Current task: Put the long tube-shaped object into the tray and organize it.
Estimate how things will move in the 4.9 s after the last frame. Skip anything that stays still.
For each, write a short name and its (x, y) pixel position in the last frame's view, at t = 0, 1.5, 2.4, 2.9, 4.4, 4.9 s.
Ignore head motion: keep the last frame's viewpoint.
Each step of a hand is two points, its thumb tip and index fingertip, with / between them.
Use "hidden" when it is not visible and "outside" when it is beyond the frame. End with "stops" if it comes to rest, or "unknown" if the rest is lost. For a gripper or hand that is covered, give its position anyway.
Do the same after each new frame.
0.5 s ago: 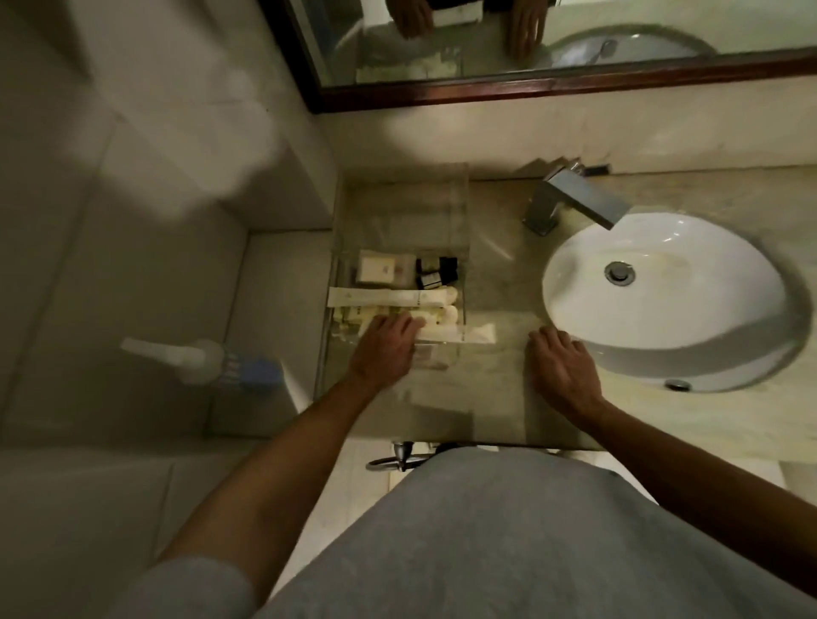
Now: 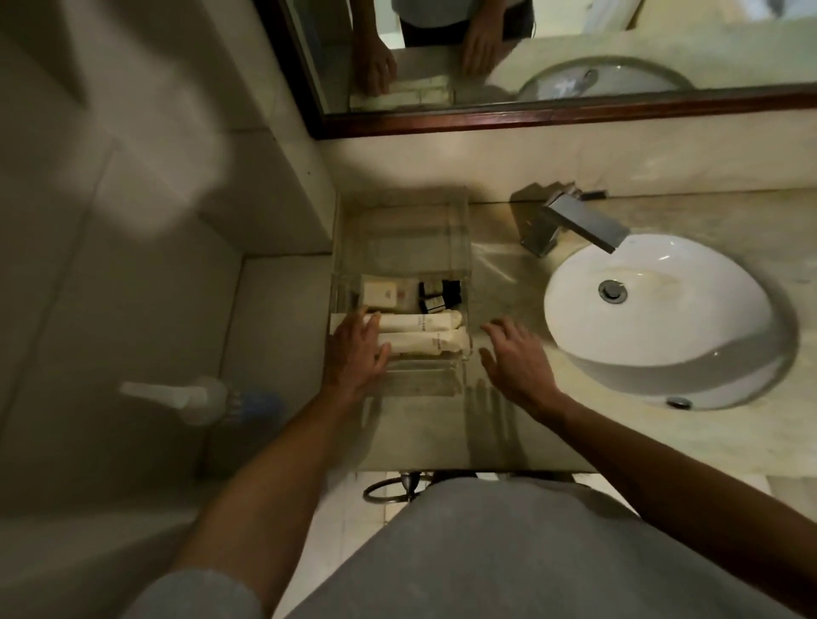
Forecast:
long white tube-shaped packet: (408, 343) (382, 325) (386, 323) (388, 324) (394, 225) (394, 225)
long white tube-shaped packet: (397, 322) (391, 319) (398, 319) (395, 313) (391, 198) (391, 198)
clear acrylic toiletry tray: (402, 332) (402, 332) (402, 332) (402, 327) (403, 272) (404, 249)
left hand: (388, 345)/(376, 318) (380, 345)/(356, 309) (379, 351)/(377, 336) (359, 334)/(356, 327) (376, 317)/(373, 290) (376, 292)/(363, 271)
right hand: (481, 353)/(483, 326) (410, 308)/(418, 278) (446, 351)/(456, 334) (450, 334)/(457, 320) (430, 312)/(444, 289) (424, 282)/(459, 252)

